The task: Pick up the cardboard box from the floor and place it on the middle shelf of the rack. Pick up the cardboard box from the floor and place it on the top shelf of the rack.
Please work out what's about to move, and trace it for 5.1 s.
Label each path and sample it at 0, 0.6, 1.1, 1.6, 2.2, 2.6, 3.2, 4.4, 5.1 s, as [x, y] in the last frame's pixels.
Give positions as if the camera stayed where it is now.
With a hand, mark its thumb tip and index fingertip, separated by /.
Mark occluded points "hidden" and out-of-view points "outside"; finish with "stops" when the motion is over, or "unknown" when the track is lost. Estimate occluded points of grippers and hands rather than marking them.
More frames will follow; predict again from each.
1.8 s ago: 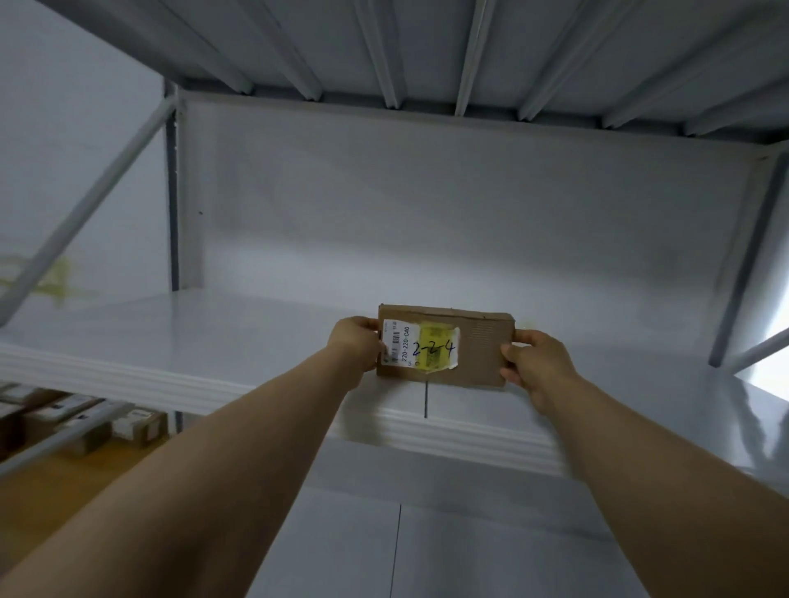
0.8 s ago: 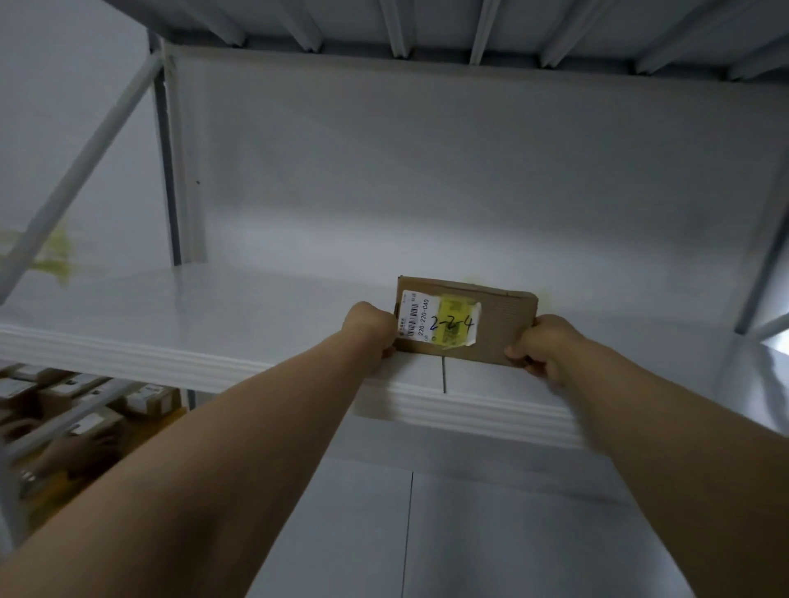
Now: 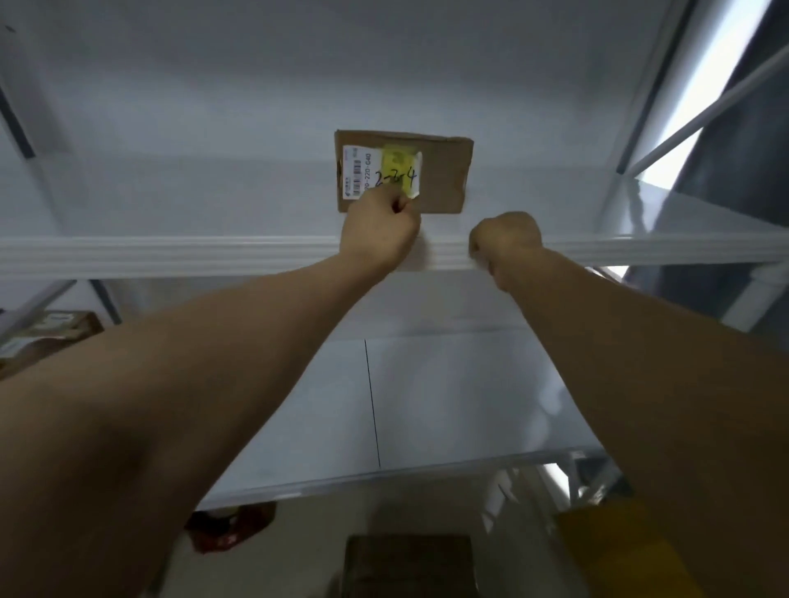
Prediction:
large Pisen box with orange tape 2-1-1: [408, 567] [408, 567] [408, 567] [416, 579] [425, 593] outside [610, 585] [602, 458] outside
left hand: [402, 215]/[402, 227] [421, 492]/[425, 492] unknown
right hand: [476, 240]/[479, 241] [492, 484]/[500, 483] unknown

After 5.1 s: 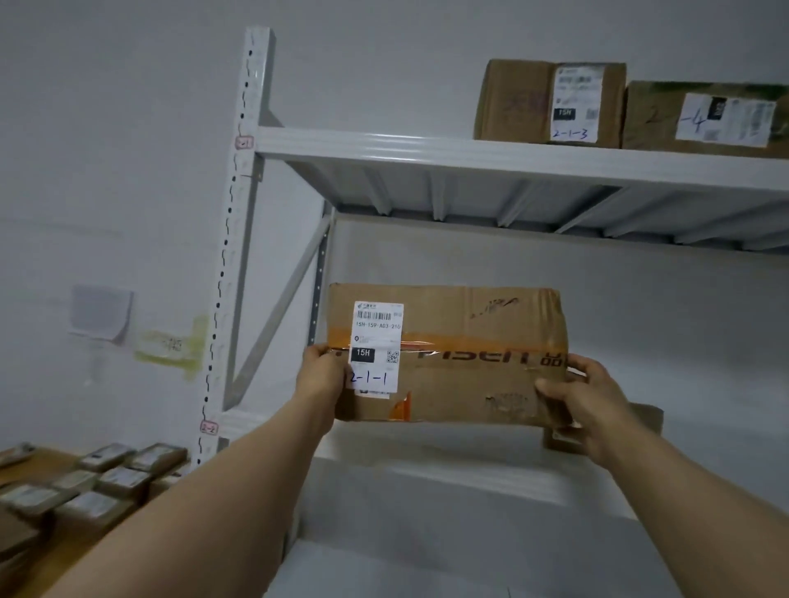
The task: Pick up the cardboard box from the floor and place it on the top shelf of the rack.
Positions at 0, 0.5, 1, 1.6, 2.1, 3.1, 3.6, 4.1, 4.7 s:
large Pisen box with orange tape 2-1-1: [446, 354] [372, 234] [342, 42] [350, 43] [338, 77] [342, 82] [335, 82] [329, 85] hidden
left hand: [341, 372]/[342, 352] [297, 235]/[282, 239] [312, 109]/[218, 27] [322, 116]/[288, 32] [322, 129]/[308, 95] [342, 140]/[332, 129] [342, 135]/[332, 122] [375, 138]/[366, 123] [505, 269]/[494, 286]
right hand: [537, 384]/[556, 358] [492, 247]/[514, 247] [458, 72]/[502, 38] [440, 90]/[459, 41] [432, 114]/[436, 77] [428, 116]/[433, 113] [424, 112]/[435, 112] [438, 114]/[446, 115] [552, 262]/[549, 268]

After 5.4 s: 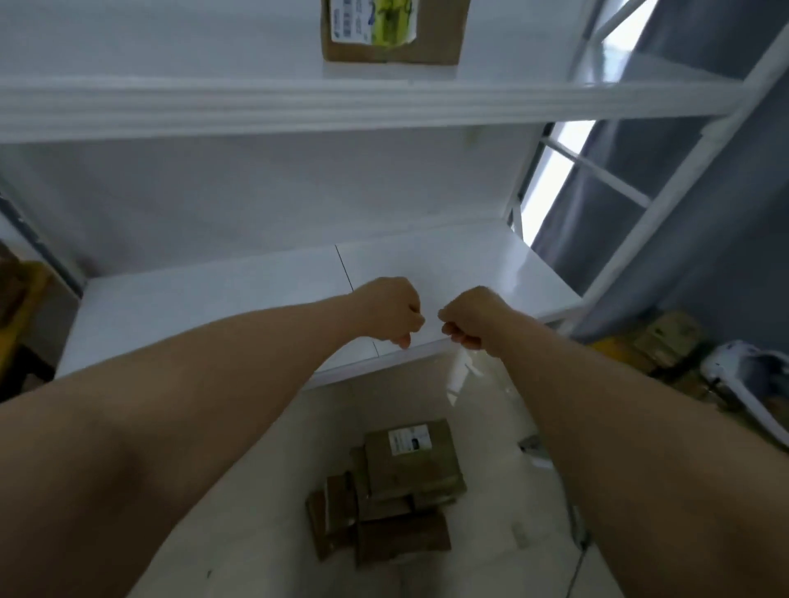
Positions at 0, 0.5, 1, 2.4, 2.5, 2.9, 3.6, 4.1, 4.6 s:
flat box wrapped in glossy tape 2-1-2: [412, 460] [412, 460] [419, 452] outside outside hidden hidden hidden hidden
right hand: [444, 316]/[448, 326] [451, 410]/[452, 411] [445, 458]/[448, 459] outside outside unknown

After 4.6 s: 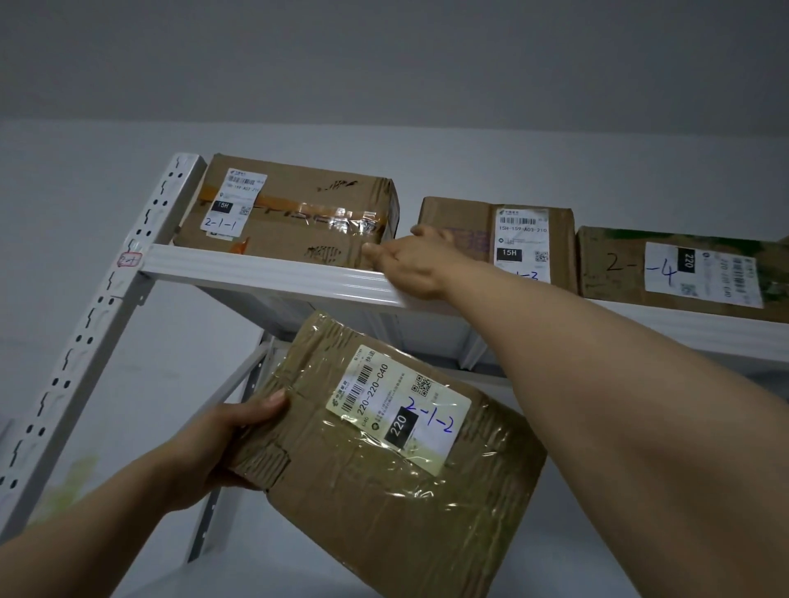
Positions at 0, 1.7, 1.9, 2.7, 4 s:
flat box wrapped in glossy tape 2-1-2: [388, 454] hidden [460, 472] [474, 456] [431, 198]
box with purple print 2-1-3: [498, 244] [578, 258] [588, 260] [628, 263] [677, 277]
low box with green tape 2-1-4: [684, 271] [782, 289] outside outside outside
right hand: [369, 242]/[374, 247] [446, 277]/[478, 284] [454, 274]/[485, 284] [489, 279]/[522, 286] [547, 183]/[525, 224]

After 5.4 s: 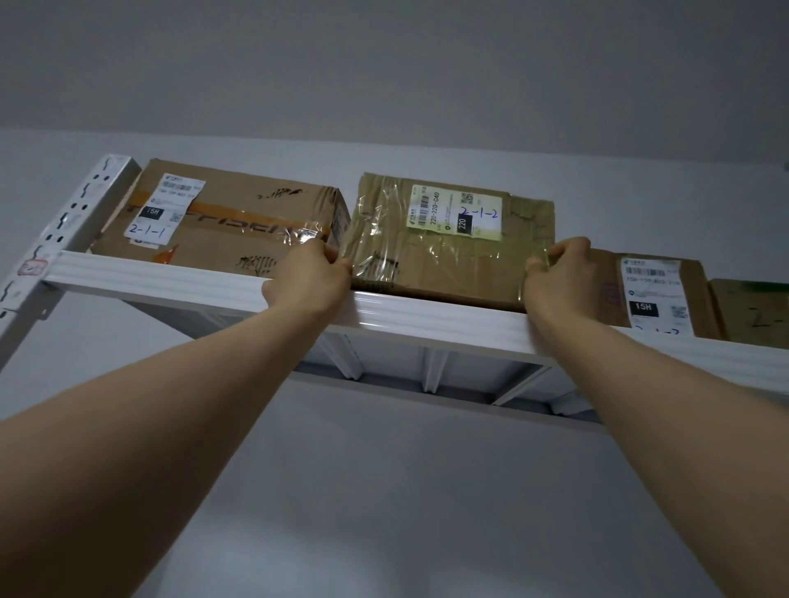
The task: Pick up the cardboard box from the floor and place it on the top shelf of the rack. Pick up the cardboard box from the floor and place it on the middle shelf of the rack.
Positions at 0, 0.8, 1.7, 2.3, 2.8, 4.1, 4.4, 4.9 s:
flat box wrapped in glossy tape 2-1-2: [446, 242] [422, 249] [420, 249] [445, 286] stops
left hand: [346, 256]/[346, 266] [333, 291]/[344, 283] [344, 294]/[353, 287] [504, 385]/[489, 401] outside unknown
right hand: [542, 254]/[554, 251] [489, 285]/[508, 274] [515, 285]/[494, 278] [569, 340]/[571, 367] outside unknown

